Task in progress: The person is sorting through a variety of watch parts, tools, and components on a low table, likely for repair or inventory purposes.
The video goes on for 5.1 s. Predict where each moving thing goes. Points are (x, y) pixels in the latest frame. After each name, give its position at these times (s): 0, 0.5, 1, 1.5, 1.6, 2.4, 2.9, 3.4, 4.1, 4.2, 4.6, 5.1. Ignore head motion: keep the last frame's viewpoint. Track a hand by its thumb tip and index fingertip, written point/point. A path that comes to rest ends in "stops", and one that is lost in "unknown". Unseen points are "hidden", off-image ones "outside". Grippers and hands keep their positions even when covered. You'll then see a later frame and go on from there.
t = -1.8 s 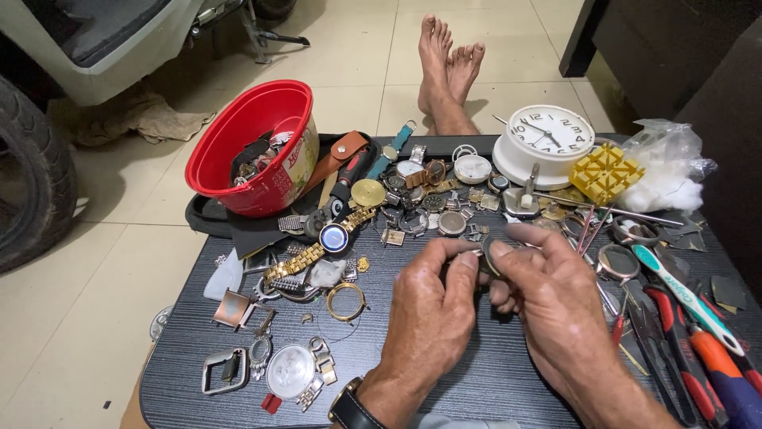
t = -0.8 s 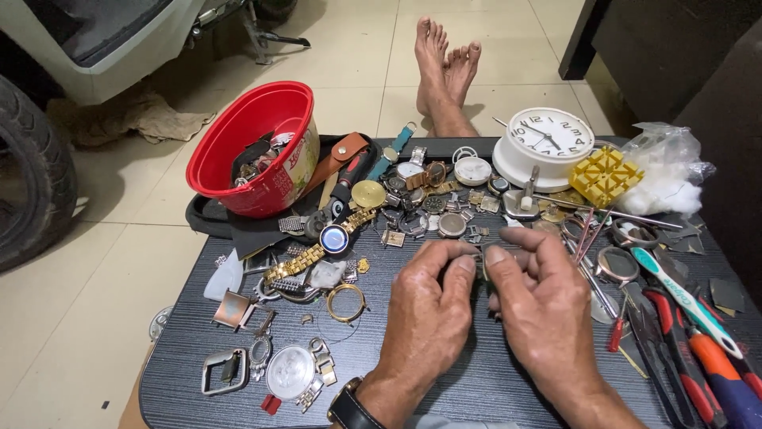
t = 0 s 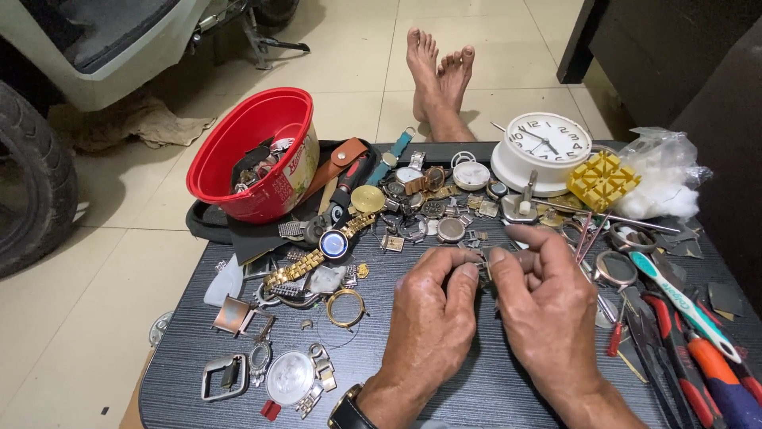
folded piece of gray sandpaper: (488, 267) (486, 268) (508, 254) (507, 260) (503, 267) (503, 262) (502, 261) (515, 255) (498, 271) stops
right hand: (498, 261)/(507, 233) (497, 265)/(508, 239) (520, 251)/(531, 237) (510, 271)/(513, 242) (509, 268)/(494, 250) (504, 275)/(509, 250) (501, 271)/(508, 253) (516, 262)/(514, 242) (509, 265)/(515, 248) stops

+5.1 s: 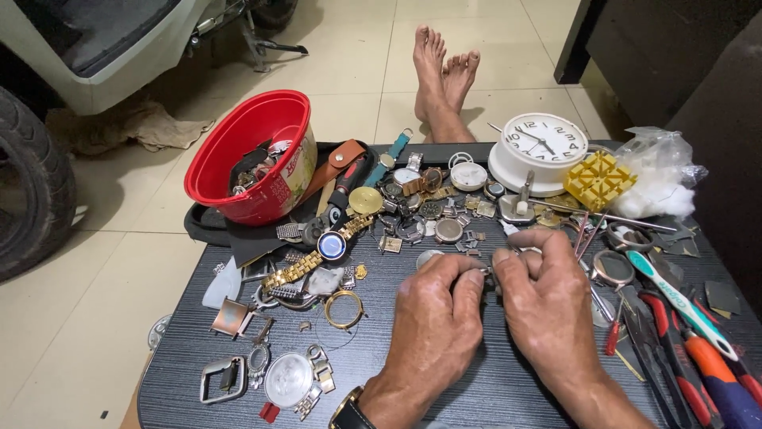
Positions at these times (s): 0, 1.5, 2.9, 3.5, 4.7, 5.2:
folded piece of gray sandpaper: (494, 266) (488, 259) (483, 258) (487, 258) (501, 245) (494, 244)
left hand: (477, 277)/(483, 280) (470, 272)/(476, 272) stops

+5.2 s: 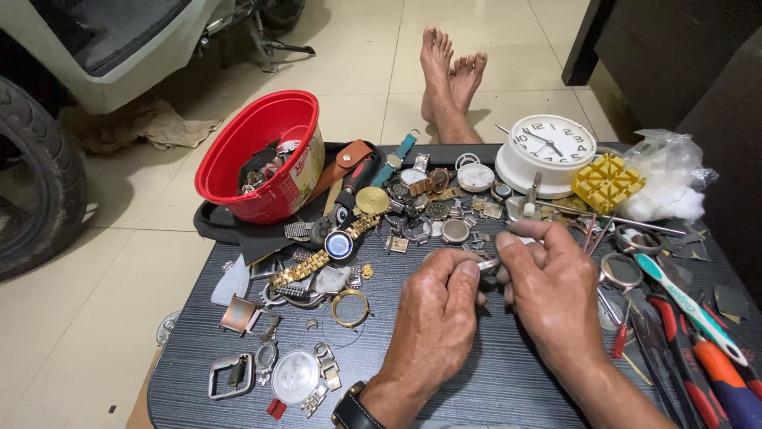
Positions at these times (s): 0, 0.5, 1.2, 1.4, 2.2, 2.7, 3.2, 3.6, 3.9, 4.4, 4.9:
folded piece of gray sandpaper: (500, 244) (496, 259) (493, 261) (493, 251) (506, 254) (502, 254) (499, 253) (499, 254) (502, 252) (492, 269) (507, 255)
right hand: (502, 247)/(508, 231) (501, 256)/(506, 243) (502, 260)/(506, 248) (500, 254)/(506, 240) (509, 263)/(518, 241) (506, 264)/(515, 242) (503, 264)/(512, 242) (506, 263)/(513, 245) (506, 259)/(514, 242) (506, 269)/(516, 247) (509, 270)/(519, 238)

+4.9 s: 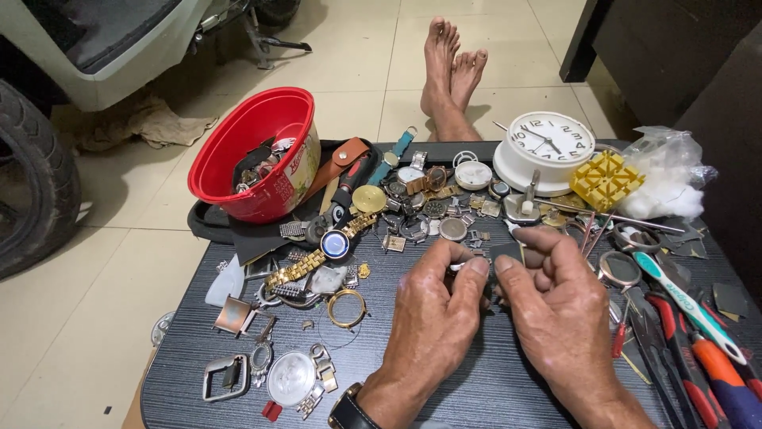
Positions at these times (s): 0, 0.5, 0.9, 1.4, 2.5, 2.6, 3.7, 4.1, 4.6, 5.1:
folded piece of gray sandpaper: (505, 255) (500, 262) (495, 269) (493, 267) (491, 268) (495, 261) (487, 261) stops
right hand: (506, 270)/(517, 238) (509, 259)/(511, 244) (504, 272)/(507, 253) (500, 270)/(502, 252) (500, 270)/(498, 255) (505, 261)/(501, 247) (494, 258)/(494, 252) (491, 256)/(492, 253) (494, 255)/(496, 254) (494, 256)/(497, 256)

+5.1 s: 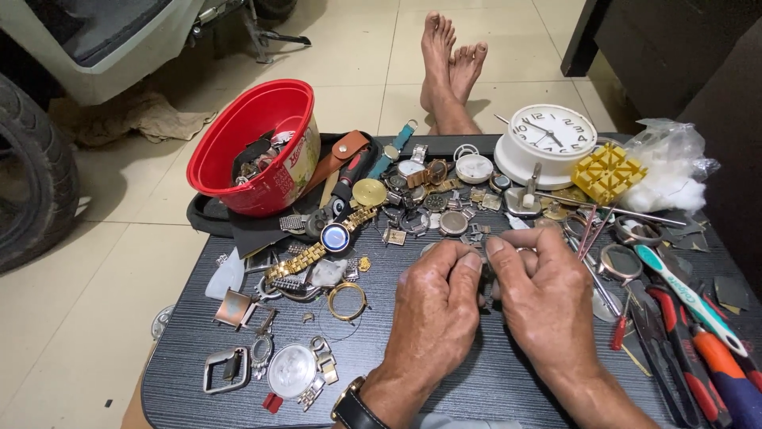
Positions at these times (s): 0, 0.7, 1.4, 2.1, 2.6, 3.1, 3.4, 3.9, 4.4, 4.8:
small metal watch case: (485, 272) (484, 272) (482, 270) (479, 271) (474, 260) (484, 265) stops
right hand: (496, 250)/(500, 249) (498, 246)/(502, 244) (495, 251)/(500, 252) (490, 253)/(493, 243) (480, 262)/(485, 241) (502, 253)/(496, 245) stops

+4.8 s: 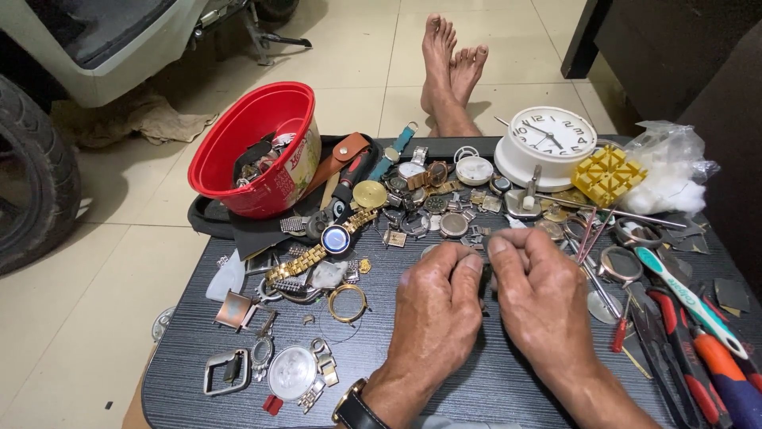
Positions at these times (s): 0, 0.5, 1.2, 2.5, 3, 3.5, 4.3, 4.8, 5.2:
folded piece of gray sandpaper: (488, 254) (488, 251) (487, 253) (486, 248) (484, 258) (506, 236) (497, 244) stops
right hand: (497, 249)/(493, 248) (497, 246)/(494, 243) (496, 249)/(493, 245) (494, 245)/(490, 242) (492, 254)/(490, 249) (510, 237)/(505, 231) (509, 247)/(500, 236) (501, 252)/(497, 242) (497, 248)/(500, 257)

